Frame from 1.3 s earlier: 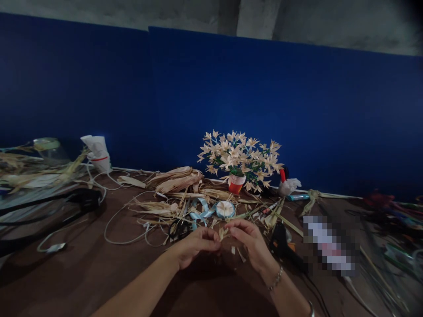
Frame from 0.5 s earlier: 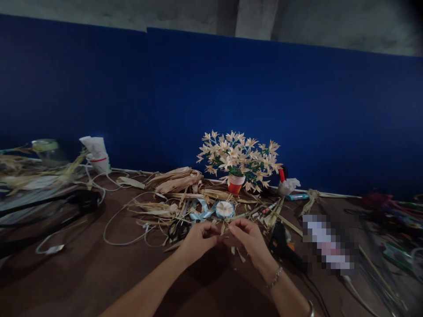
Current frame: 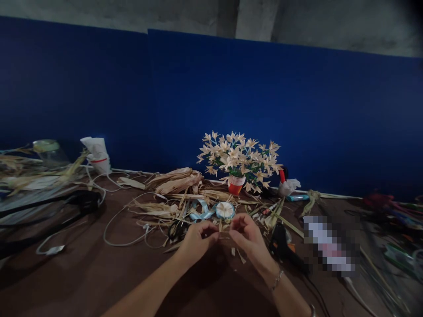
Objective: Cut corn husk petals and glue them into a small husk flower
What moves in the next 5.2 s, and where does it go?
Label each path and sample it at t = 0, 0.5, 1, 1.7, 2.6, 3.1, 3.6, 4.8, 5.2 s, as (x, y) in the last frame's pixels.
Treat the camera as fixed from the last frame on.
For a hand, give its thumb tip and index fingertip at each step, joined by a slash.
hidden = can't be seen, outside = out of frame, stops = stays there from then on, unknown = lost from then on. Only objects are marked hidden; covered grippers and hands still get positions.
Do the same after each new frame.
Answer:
right hand: (230, 230)/(232, 227) (229, 232)/(228, 237) (227, 232)/(226, 238) (233, 237)/(231, 235) (231, 235)/(230, 233) (222, 243)/(219, 245) (231, 232)/(230, 234) (228, 233)/(226, 235) (226, 232)/(226, 234)

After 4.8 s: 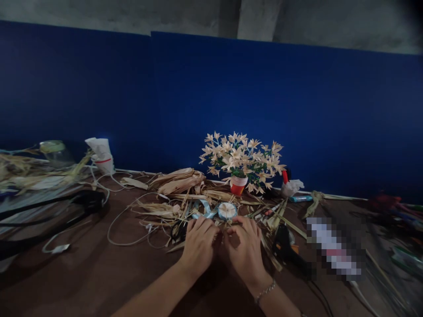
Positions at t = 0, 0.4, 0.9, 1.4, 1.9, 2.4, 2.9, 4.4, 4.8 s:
right hand: (230, 233)/(228, 235) (229, 232)/(228, 235) (230, 233)/(228, 236) (239, 228)/(236, 221) (237, 226)/(233, 220) (230, 228)/(230, 232) (229, 229)/(228, 233) (231, 234)/(230, 237) (225, 240)/(222, 242)

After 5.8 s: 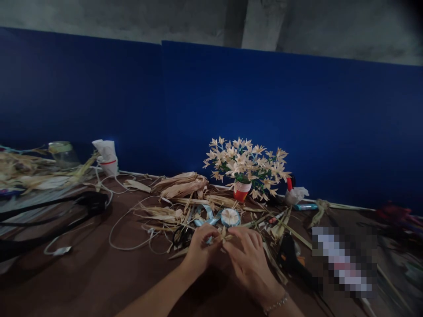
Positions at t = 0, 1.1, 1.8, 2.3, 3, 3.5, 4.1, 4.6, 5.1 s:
black hot glue gun: (291, 255) (291, 255) (291, 255) (291, 255) (291, 255) (291, 255) (290, 254) (250, 246) (239, 249)
left hand: (225, 238)/(221, 245) (227, 240)/(224, 245) (227, 240)/(223, 244) (225, 238)/(222, 243) (227, 242)/(226, 245) (224, 238)/(223, 241) (221, 232)/(221, 234) stops
right hand: (236, 248)/(223, 244) (236, 245)/(229, 245) (237, 243)/(229, 243) (238, 243)/(232, 237) (235, 240)/(234, 244) (239, 232)/(236, 236) (307, 272)/(298, 253) (246, 247)/(246, 245) (241, 251)/(236, 248)

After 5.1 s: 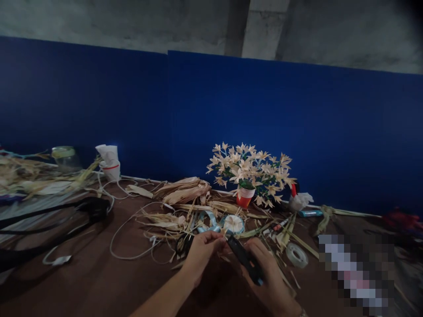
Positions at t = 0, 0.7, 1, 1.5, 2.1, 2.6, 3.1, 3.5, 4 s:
small corn husk flower: (226, 234) (226, 234) (225, 234) (227, 235) (218, 224) (217, 223) (228, 236) (227, 237) (227, 241)
black hot glue gun: (245, 259) (246, 258) (245, 258) (257, 246) (295, 269) stops
corn husk petal: (225, 259) (225, 259) (225, 259) (225, 259) (225, 259) (228, 251) (230, 243) hidden hidden
left hand: (226, 240)/(224, 240) (227, 239)/(224, 242) (227, 239)/(224, 241) (227, 240)/(224, 241) (220, 231)/(216, 233) (218, 230)/(215, 232) (231, 245)/(227, 245) (230, 244)/(224, 244) (226, 241)/(221, 241)
right hand: (247, 261)/(241, 257) (250, 264)/(242, 258) (250, 264)/(244, 259) (260, 253)/(258, 245) (304, 281)/(300, 270) (228, 258)/(222, 254) (231, 249)/(232, 251) (232, 249)/(234, 255) (237, 247)/(237, 238)

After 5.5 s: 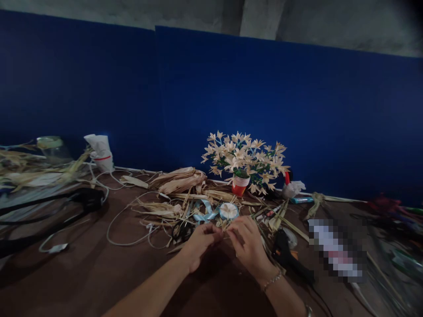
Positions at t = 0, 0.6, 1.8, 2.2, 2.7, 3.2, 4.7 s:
left hand: (226, 234)/(220, 236) (226, 234)/(220, 234) (218, 229)/(220, 231) (216, 229)/(217, 230) (215, 228)/(217, 232) (214, 228)/(214, 234) (217, 232)/(218, 237)
right hand: (232, 231)/(228, 235) (238, 224)/(238, 224) (234, 226)/(235, 235) (226, 233)/(229, 237) (225, 235)/(226, 240) (228, 232)/(229, 238) (236, 225)/(236, 227)

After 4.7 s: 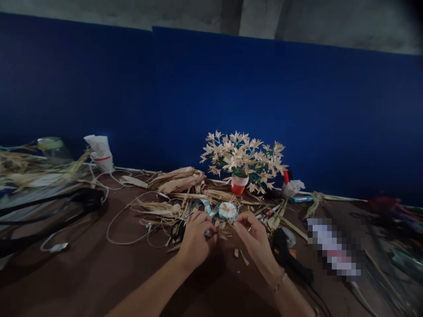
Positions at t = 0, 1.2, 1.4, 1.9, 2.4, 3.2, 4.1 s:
left hand: (216, 231)/(216, 236) (222, 231)/(218, 233) stops
right hand: (234, 224)/(235, 226) (221, 234)/(221, 235) (224, 234)/(224, 236) (223, 235)/(222, 238) (226, 237)/(222, 237) stops

